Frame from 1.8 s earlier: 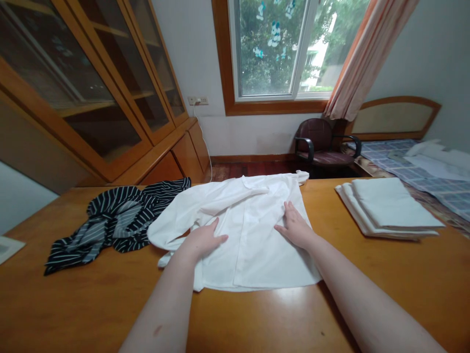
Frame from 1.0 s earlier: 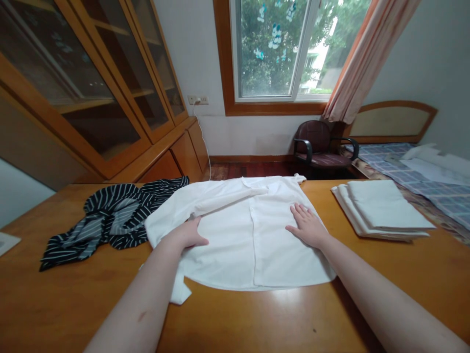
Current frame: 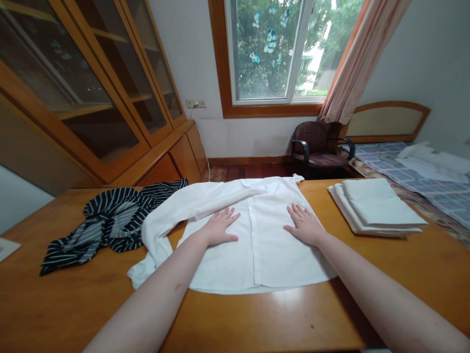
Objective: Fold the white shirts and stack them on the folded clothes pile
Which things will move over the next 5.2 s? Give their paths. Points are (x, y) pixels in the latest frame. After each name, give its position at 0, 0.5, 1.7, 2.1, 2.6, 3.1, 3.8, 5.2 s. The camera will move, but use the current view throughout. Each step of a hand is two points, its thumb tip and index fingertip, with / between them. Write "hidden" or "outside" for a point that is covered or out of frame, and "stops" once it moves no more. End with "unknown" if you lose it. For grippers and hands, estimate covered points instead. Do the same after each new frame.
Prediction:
white long-sleeved button-up shirt: (248, 224) (248, 227) (247, 237) (247, 240) (247, 242) (248, 245) (248, 248) (246, 254)
left hand: (236, 239)/(239, 215) (235, 236)/(235, 219) (231, 212)/(231, 209) (235, 221)/(231, 206) unknown

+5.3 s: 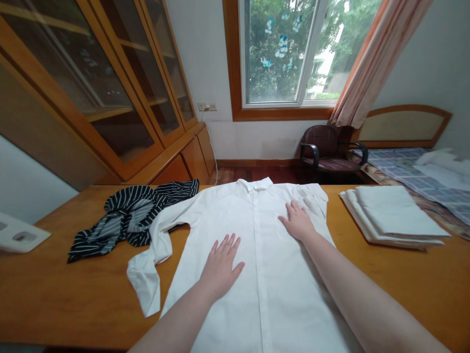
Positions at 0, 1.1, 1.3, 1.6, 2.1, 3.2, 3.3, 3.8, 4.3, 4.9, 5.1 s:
left hand: (240, 262)/(240, 239) (247, 219)/(240, 206) (246, 223)/(241, 209) (245, 225)/(238, 211) (250, 216)/(247, 203) unknown
right hand: (280, 216)/(287, 204) (278, 220)/(287, 206) (277, 223)/(289, 210) (283, 213)/(289, 215) (310, 201)/(312, 196) (327, 194)/(313, 195) (331, 194)/(317, 192) (341, 196)/(317, 194) (293, 204)/(291, 209) (292, 204)/(289, 199) (291, 204)/(289, 203)

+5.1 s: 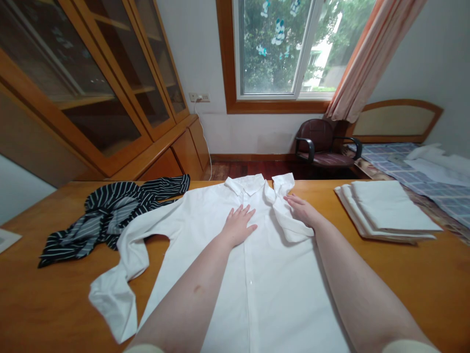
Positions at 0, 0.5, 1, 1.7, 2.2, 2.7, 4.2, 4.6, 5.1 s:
left hand: (256, 226)/(256, 211) (237, 199)/(239, 196) (249, 221)/(250, 203) (233, 203)/(233, 197) (225, 202)/(223, 194) unknown
right hand: (286, 200)/(283, 199) (279, 216)/(272, 215) (276, 213)/(276, 216) (301, 195)/(303, 202) (300, 200)/(302, 200) (307, 199)/(307, 202) (305, 199)/(307, 203) stops

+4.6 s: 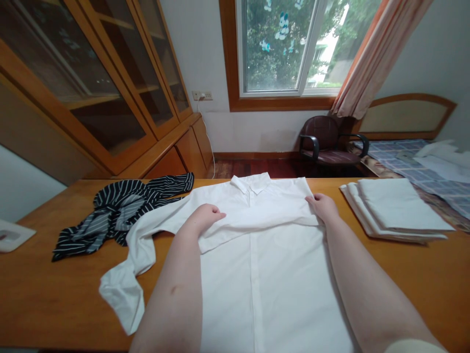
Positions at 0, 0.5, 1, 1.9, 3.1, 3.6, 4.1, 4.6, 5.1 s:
left hand: (225, 216)/(218, 221) (219, 214)/(215, 217) (219, 219)/(211, 222) (238, 215)/(236, 203) (250, 205)/(248, 197) (234, 227)/(240, 224) (238, 223)/(240, 225) (239, 234)/(238, 238) (245, 227)/(238, 236)
right hand: (306, 197)/(309, 202) (307, 197)/(309, 201) (310, 195)/(311, 192) (289, 207)/(294, 193) (294, 212)/(292, 203) (312, 197)/(307, 201) (317, 193)/(309, 199) stops

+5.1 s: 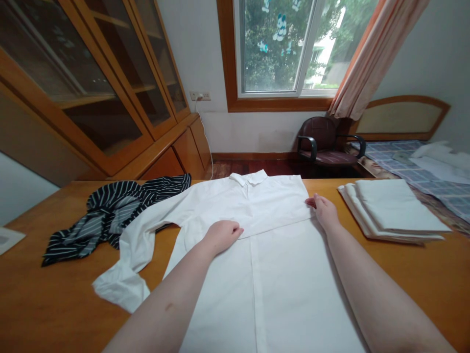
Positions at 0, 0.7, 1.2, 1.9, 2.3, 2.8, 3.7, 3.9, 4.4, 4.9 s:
left hand: (243, 230)/(235, 239) (243, 230)/(235, 239) (243, 230)/(236, 239) (243, 230)/(235, 239) (243, 230)/(235, 239) (249, 247)/(245, 240) (297, 220)/(295, 209) (306, 210)/(304, 197) (319, 222)/(310, 202) (317, 225)/(314, 205)
right hand: (314, 194)/(307, 201) (320, 197)/(317, 202) (313, 208)/(313, 212) (310, 208)/(315, 215) (313, 211)/(319, 219) (317, 215)/(320, 214) (316, 214)/(321, 214) (318, 215)/(322, 214) (320, 221)/(322, 220) (319, 214)/(321, 218)

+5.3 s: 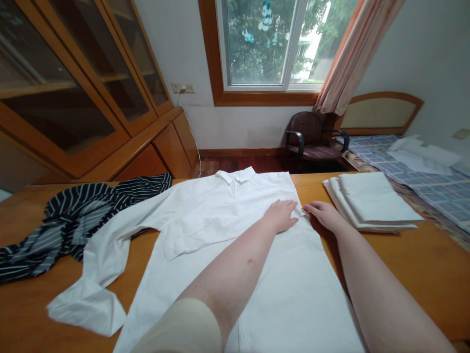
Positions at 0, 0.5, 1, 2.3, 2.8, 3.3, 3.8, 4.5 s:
left hand: (299, 219)/(298, 203) (299, 220)/(298, 202) (295, 208)/(291, 207) (305, 228)/(307, 212) (305, 229)/(308, 214) (305, 229)/(308, 214) (310, 230)/(310, 212) (312, 232)/(311, 215)
right hand: (305, 206)/(305, 213) (303, 205)/(305, 212) (302, 213)/(302, 207) (307, 199)/(305, 204) (295, 185)/(298, 188) (293, 180)/(296, 183) (289, 183)/(293, 184) (292, 181)/(293, 183)

